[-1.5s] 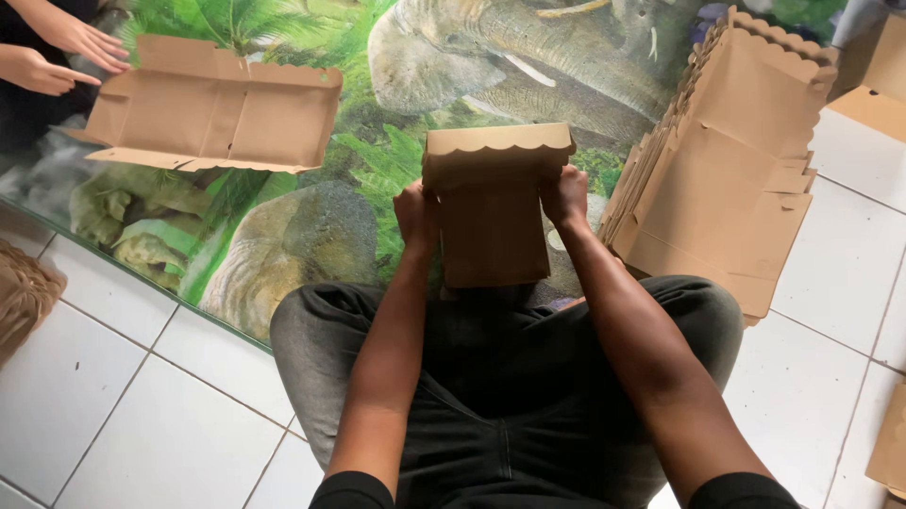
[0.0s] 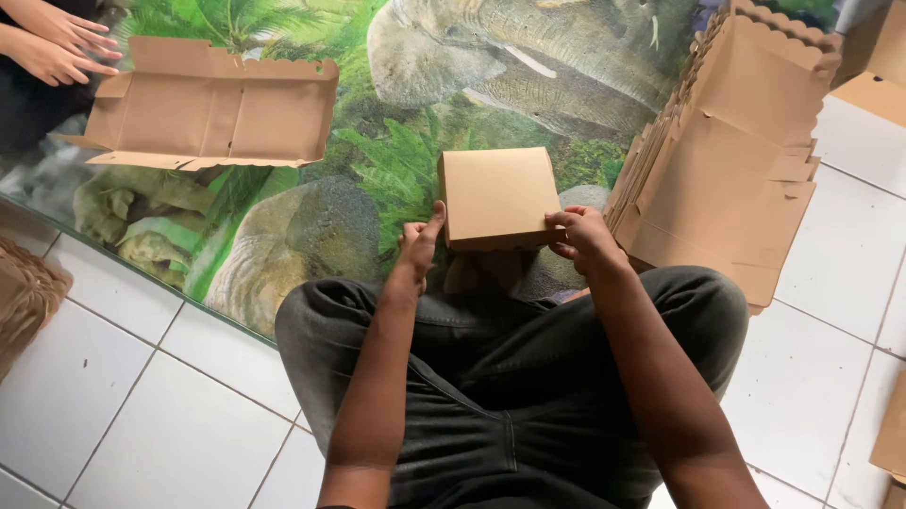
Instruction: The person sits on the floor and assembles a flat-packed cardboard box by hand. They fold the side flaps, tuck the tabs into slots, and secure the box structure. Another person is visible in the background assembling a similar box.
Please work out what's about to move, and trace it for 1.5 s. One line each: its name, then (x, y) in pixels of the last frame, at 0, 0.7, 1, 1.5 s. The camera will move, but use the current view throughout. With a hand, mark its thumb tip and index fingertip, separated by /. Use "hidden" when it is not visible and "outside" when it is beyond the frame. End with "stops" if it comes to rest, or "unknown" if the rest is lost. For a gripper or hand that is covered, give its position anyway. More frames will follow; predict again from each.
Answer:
left hand: (447, 203)/(432, 228) (465, 227)/(452, 234) stops

